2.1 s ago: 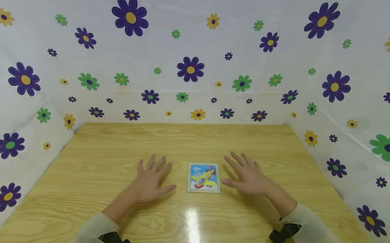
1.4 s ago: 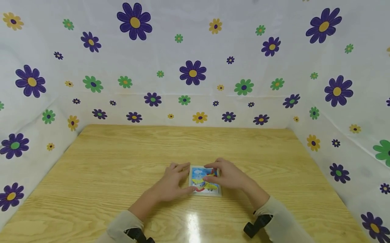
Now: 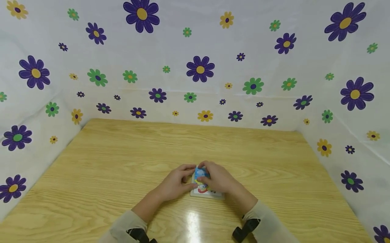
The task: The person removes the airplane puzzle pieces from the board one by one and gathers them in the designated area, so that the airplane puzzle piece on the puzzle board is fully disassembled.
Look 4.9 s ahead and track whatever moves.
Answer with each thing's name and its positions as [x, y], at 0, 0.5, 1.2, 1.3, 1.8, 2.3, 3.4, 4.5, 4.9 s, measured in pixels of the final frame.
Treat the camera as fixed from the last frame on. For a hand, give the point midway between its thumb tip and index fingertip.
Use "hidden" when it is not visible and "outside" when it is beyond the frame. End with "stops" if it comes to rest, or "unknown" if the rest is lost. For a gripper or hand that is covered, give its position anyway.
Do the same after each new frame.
blue puzzle piece with cloud: [199, 173] [200, 173] [200, 172] [202, 170] [215, 169] [230, 170] stops
blue sky puzzle piece: [209, 173] [209, 173] [209, 173] [209, 173] [209, 173] [209, 173] [207, 172] [212, 171] [228, 177]
right hand: [199, 171] [199, 172] [198, 171] [199, 168] [216, 167] [230, 167] [203, 171] [212, 167] [227, 171]

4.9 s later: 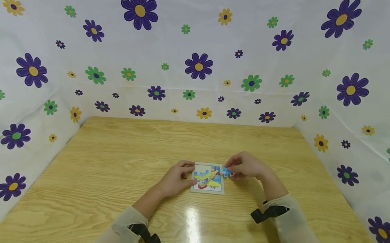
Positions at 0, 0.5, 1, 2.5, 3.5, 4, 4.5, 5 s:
blue sky puzzle piece: [227, 173] [240, 168] stops
airplane tail puzzle piece: [216, 170] [216, 170] [216, 170] [217, 169] [229, 165] [245, 165] [255, 167] [255, 168]
right hand: [226, 167] [239, 166] [241, 167] [213, 171] [231, 160] [247, 160] [254, 164] [254, 165]

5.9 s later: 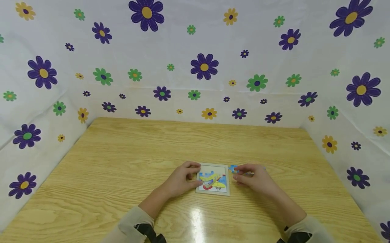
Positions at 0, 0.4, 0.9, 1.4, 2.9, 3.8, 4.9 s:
blue and yellow wingtip puzzle piece: [204, 178] [204, 178] [204, 178] [205, 177] [235, 177] [234, 178] hidden
right hand: [234, 171] [218, 172] [208, 173] [208, 173] [236, 175] [234, 173] [211, 172]

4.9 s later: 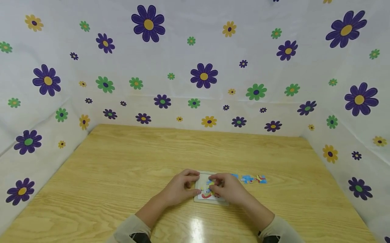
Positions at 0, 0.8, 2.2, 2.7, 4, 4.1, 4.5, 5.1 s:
airplane cockpit puzzle piece: [210, 185] [217, 183] [248, 186] [248, 189] hidden hidden hidden hidden
blue, yellow and red puzzle piece: [221, 188] [221, 188] [221, 188] [221, 188] [220, 188] [221, 188] [221, 187] [238, 183]
right hand: [210, 181] [216, 179] [247, 184] [248, 187] [221, 186] [222, 186] [224, 184] [241, 181]

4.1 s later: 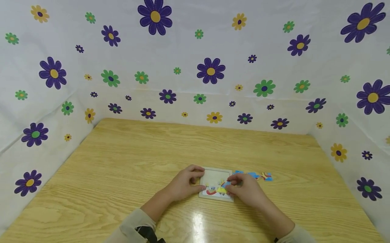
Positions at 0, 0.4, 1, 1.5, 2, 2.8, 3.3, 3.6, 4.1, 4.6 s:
blue, yellow and red puzzle piece: [226, 184] [226, 184] [243, 180] [263, 185] [269, 187] hidden hidden [270, 188] stops
right hand: [226, 183] [229, 180] [247, 178] [261, 181] [269, 184] [260, 182] [240, 180] [228, 181] [213, 181] [207, 185]

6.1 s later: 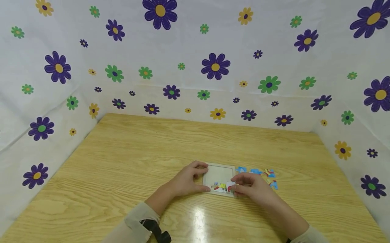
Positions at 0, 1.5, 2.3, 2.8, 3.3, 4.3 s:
red airplane nose puzzle piece: [231, 188] [240, 192] hidden hidden hidden [242, 194]
white, red and yellow puzzle piece: [218, 187] [218, 187] [218, 187] [224, 185] [242, 188] [258, 194]
right hand: [231, 182] [235, 185] [222, 185] [228, 179] [244, 181] [258, 192]

